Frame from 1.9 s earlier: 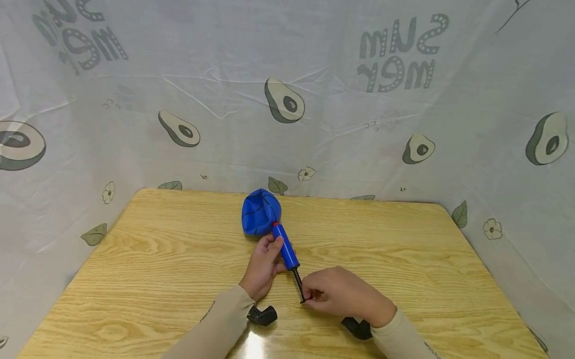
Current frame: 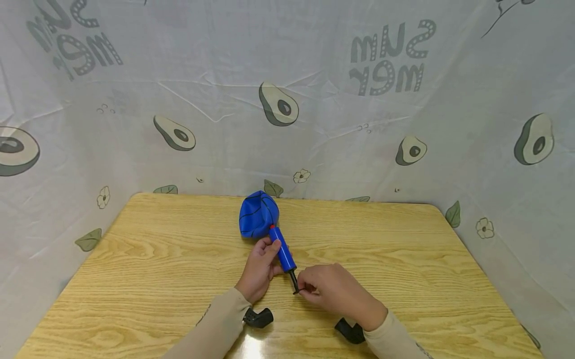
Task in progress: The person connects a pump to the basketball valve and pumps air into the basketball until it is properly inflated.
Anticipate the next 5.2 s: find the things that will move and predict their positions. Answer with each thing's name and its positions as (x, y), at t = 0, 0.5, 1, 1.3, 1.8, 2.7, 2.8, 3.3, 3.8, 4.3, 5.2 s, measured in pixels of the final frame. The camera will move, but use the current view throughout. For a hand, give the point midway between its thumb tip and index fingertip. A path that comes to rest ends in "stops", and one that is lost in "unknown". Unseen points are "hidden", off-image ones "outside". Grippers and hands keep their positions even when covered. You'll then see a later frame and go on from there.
right hand: (306, 293) (303, 288) (305, 290) (306, 294) (311, 314) (307, 294) (307, 290) (304, 291) (305, 304) (304, 301) (303, 293)

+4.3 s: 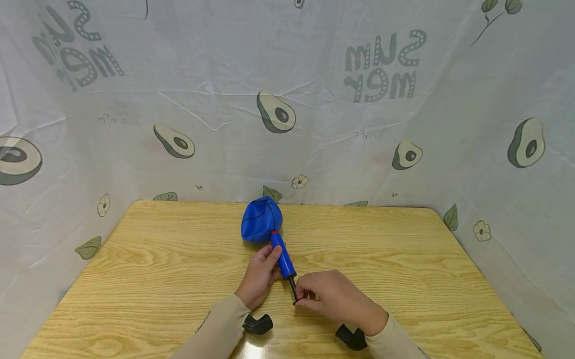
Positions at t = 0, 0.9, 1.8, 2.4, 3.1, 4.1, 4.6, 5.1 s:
right hand: (303, 305) (302, 297) (304, 317) (304, 293) (304, 310) (304, 293) (303, 299) (304, 320)

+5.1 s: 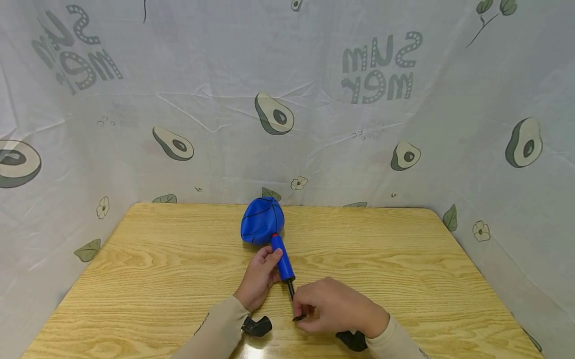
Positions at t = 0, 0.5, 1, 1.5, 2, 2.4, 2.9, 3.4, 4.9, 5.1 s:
right hand: (303, 321) (302, 307) (301, 297) (301, 310) (301, 321) (300, 303) (301, 303) (301, 321) (300, 309) (301, 317)

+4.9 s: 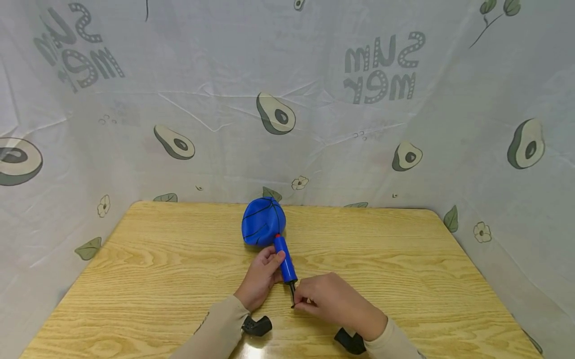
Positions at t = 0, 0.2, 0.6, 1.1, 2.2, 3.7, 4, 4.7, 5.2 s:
right hand: (300, 309) (301, 317) (302, 326) (300, 304) (308, 324) (300, 317) (302, 328) (301, 304) (302, 306)

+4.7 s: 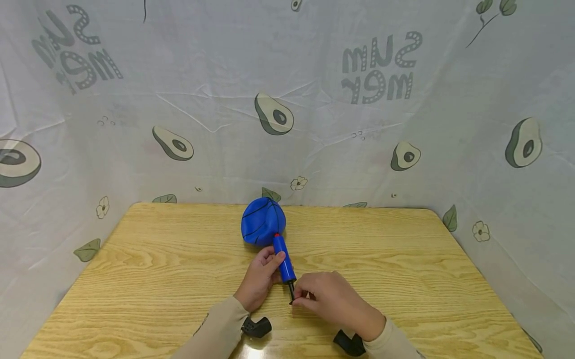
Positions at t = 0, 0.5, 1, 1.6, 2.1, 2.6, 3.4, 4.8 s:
right hand: (299, 304) (300, 306) (304, 327) (302, 315) (300, 301) (302, 316) (299, 310) (303, 326)

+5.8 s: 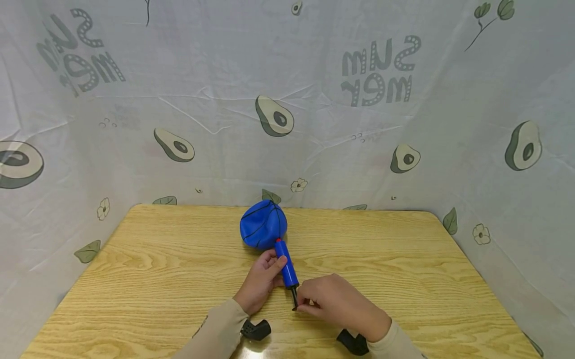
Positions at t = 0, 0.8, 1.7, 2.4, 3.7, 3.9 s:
right hand: (303, 312) (306, 327) (302, 305) (305, 331) (301, 313) (303, 323)

